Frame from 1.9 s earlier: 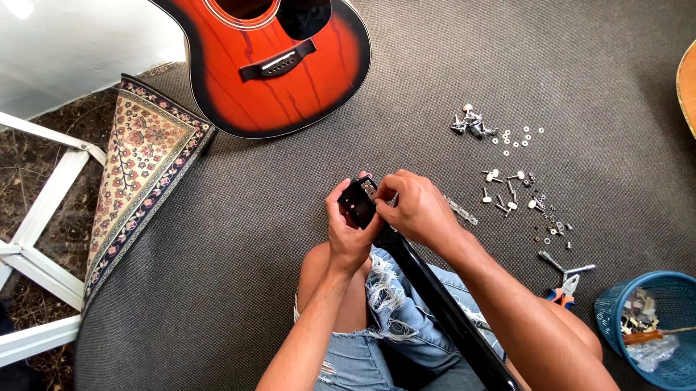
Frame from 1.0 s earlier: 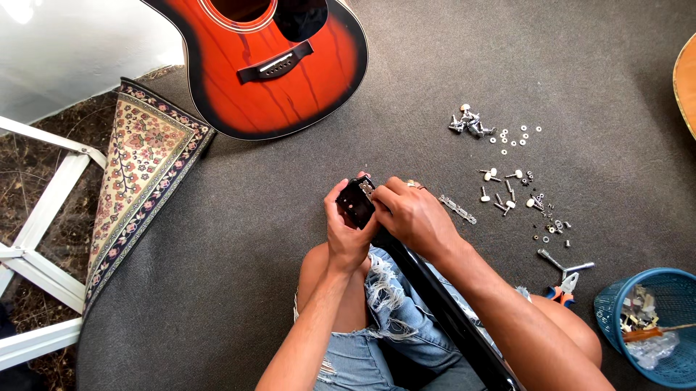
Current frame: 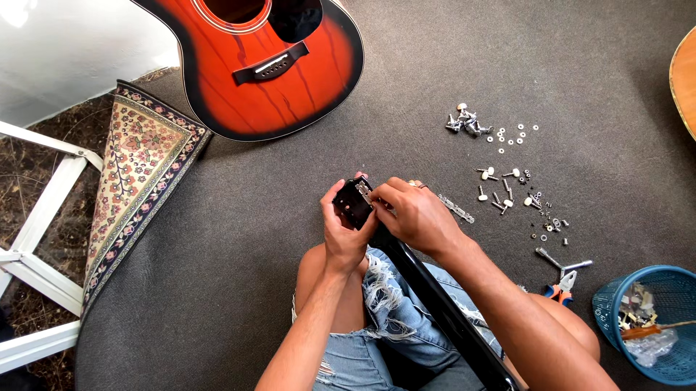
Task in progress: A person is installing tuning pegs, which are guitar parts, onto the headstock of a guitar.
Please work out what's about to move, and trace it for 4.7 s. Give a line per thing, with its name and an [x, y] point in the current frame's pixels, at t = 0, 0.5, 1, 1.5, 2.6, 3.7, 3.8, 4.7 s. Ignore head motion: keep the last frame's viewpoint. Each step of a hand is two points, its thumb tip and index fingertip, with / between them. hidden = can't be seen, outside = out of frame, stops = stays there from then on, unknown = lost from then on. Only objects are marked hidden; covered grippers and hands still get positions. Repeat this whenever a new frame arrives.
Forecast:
black acoustic guitar: [439, 304] [439, 304] [439, 303] [441, 303] [441, 305] [478, 331] [482, 329] [489, 328]
metal tuner mounting plate: [364, 191] [363, 191] hidden hidden hidden [386, 205] [392, 206] [399, 205]
left hand: [382, 212]/[342, 179] [379, 211]/[341, 180] [380, 219]/[341, 186] [381, 215]/[340, 181] [379, 220]/[340, 187] [405, 215]/[360, 178] [401, 216]/[366, 182] [399, 211]/[374, 187]
right hand: [372, 208]/[380, 206] [369, 206]/[381, 205] [366, 190]/[370, 193] [364, 192]/[372, 195] [365, 193]/[365, 187] [585, 194]/[585, 191] [584, 210]/[587, 207] [559, 217]/[551, 221]

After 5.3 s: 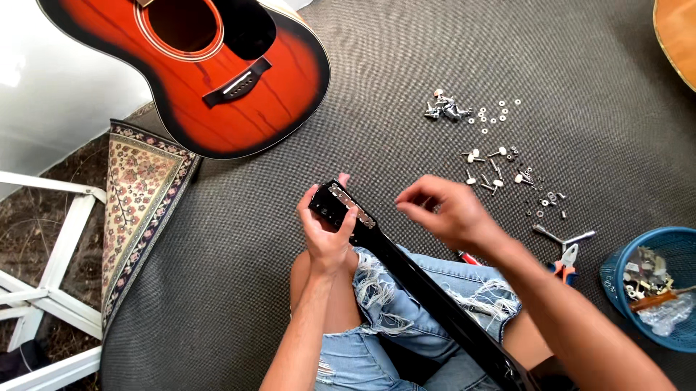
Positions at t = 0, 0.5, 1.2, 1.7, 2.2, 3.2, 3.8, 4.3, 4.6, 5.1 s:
black acoustic guitar: [437, 304] [420, 298] [419, 297] [420, 300] [419, 301] [424, 301] [426, 301] [448, 312] [458, 314] [466, 306]
metal tuner mounting plate: [351, 204] [339, 201] [338, 200] [339, 200] [340, 199] [341, 200] [339, 199] [353, 204] [357, 204] [365, 199]
left hand: [362, 213]/[322, 187] [353, 212]/[312, 188] [352, 211]/[311, 187] [352, 211]/[312, 186] [353, 210]/[314, 186] [353, 210]/[312, 186] [354, 210]/[313, 185] [374, 210]/[327, 183] [373, 211]/[326, 184] [381, 205]/[340, 179]
right hand: [403, 209]/[400, 202] [359, 219]/[363, 218] [357, 218]/[358, 215] [357, 216]/[359, 214] [354, 216]/[354, 215] [356, 215]/[356, 213] [356, 217]/[360, 215] [384, 212]/[386, 202] [525, 172]/[524, 164] [540, 193]/[543, 190]

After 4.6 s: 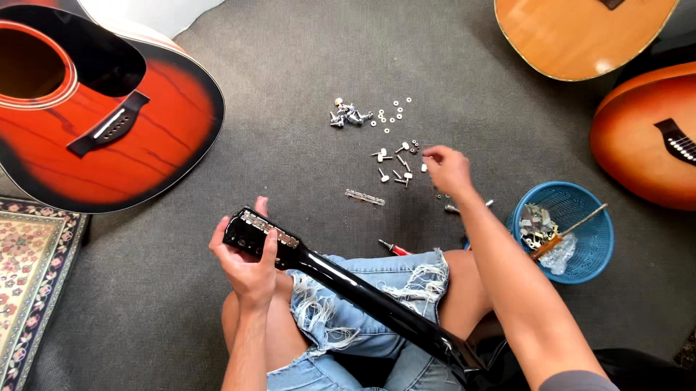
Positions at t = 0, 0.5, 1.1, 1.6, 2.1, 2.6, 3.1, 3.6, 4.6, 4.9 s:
black acoustic guitar: [389, 311] [394, 302] [367, 307] [353, 314] [349, 313] [351, 312] [354, 318] [355, 317] [363, 320] [366, 321]
metal tuner mounting plate: [270, 229] [276, 223] [263, 229] [256, 235] [255, 235] [254, 232] [256, 234] stops
left hand: [287, 232]/[231, 217] [293, 224]/[243, 208] [267, 234]/[226, 220] [266, 238]/[215, 224] [266, 237]/[220, 222] [264, 237]/[218, 221] [265, 238]/[218, 222] [267, 238]/[218, 223] [270, 237]/[223, 222] [271, 235]/[223, 220]
right hand: [425, 162]/[423, 154] [444, 177]/[446, 173] [404, 162]/[402, 161] [293, 255]/[290, 250] [289, 253]/[288, 250] [289, 251]/[292, 251] [288, 253]/[286, 252] [289, 254]/[287, 248] [288, 255]/[291, 249] [290, 250]/[294, 248]

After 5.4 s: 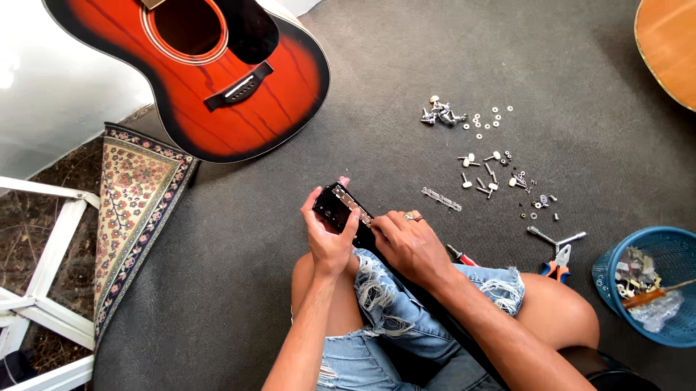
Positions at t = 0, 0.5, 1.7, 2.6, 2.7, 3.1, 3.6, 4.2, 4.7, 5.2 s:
black acoustic guitar: [439, 312] [433, 306] [465, 329] outside outside outside [457, 326] [437, 309] [431, 306] [427, 304]
metal tuner mounting plate: [352, 205] [347, 204] [348, 200] [350, 198] [352, 198] [352, 197] [345, 203] [342, 202] [341, 202] [333, 195]
left hand: [362, 212]/[324, 188] [358, 214]/[318, 189] [364, 216]/[327, 186] [355, 218]/[327, 193] [357, 218]/[329, 193] [357, 219]/[328, 193] [366, 217]/[326, 189] [350, 219]/[317, 190] stops
right hand: [372, 233]/[378, 230] [365, 224]/[369, 222] [365, 218]/[372, 221] [366, 215]/[368, 181] [364, 214]/[368, 181] [365, 213]/[368, 182] [367, 222]/[371, 225] [361, 222]/[369, 221] [361, 220]/[369, 215] [343, 208]/[353, 207]

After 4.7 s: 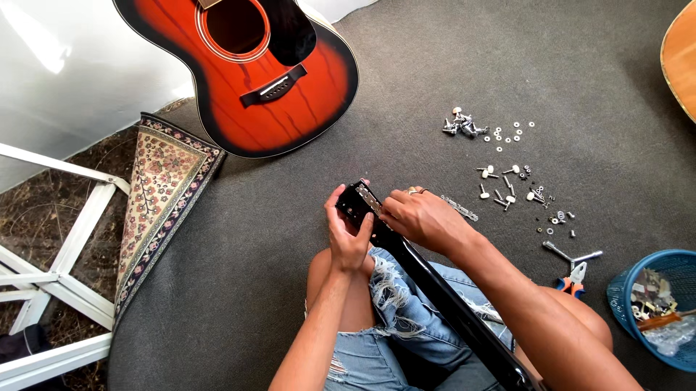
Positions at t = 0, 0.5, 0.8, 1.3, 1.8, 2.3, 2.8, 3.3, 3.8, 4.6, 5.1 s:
black acoustic guitar: [451, 306] [448, 304] [448, 304] [458, 310] [461, 316] [460, 310] [464, 316] [483, 346] [473, 365] [443, 349] [442, 352]
metal tuner mounting plate: [370, 199] [362, 192] [362, 192] [365, 193] [368, 196] [381, 206] [384, 207] [384, 222] [391, 236] [387, 245] [387, 251]
left hand: [377, 217]/[346, 186] [377, 219]/[345, 187] [375, 217]/[345, 186] [380, 217]/[348, 186] [381, 217]/[350, 186] [379, 212]/[352, 188] [384, 212]/[354, 192] [382, 228]/[349, 198] [390, 245]/[361, 208] [337, 248]/[351, 216] [361, 250]/[352, 220]
right hand: [386, 219]/[394, 215] [371, 205]/[380, 205] [370, 208]/[381, 206] [375, 210]/[379, 208] [383, 213]/[380, 205] [478, 347]/[488, 291] [466, 354]/[476, 306] [480, 385]/[477, 319] outside/[476, 355] outside/[464, 354] outside/[466, 356]

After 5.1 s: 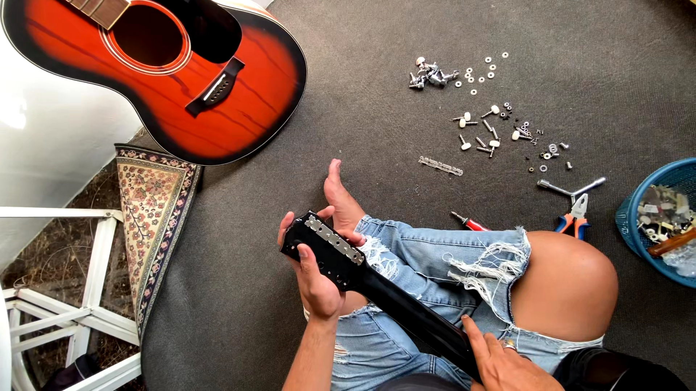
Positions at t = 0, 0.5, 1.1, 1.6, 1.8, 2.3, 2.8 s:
black acoustic guitar: [426, 324] [426, 325] [439, 335] [446, 324] [462, 338] [434, 343] [428, 335]
red-handled screwdriver: [470, 223] [470, 223] [470, 223] [470, 223] [470, 223] [463, 219] [453, 220]
left hand: [302, 246]/[294, 215] [298, 244]/[299, 212] [333, 250]/[310, 212] [333, 246]/[307, 208] [336, 242]/[312, 207] [330, 251]/[294, 212] [314, 243]/[298, 211]
right hand: [474, 389]/[467, 317] [472, 382]/[465, 319] [478, 386]/[465, 322] [466, 363]/[465, 312] [471, 264]/[470, 236] [464, 229]/[468, 222] [435, 206]/[435, 189]

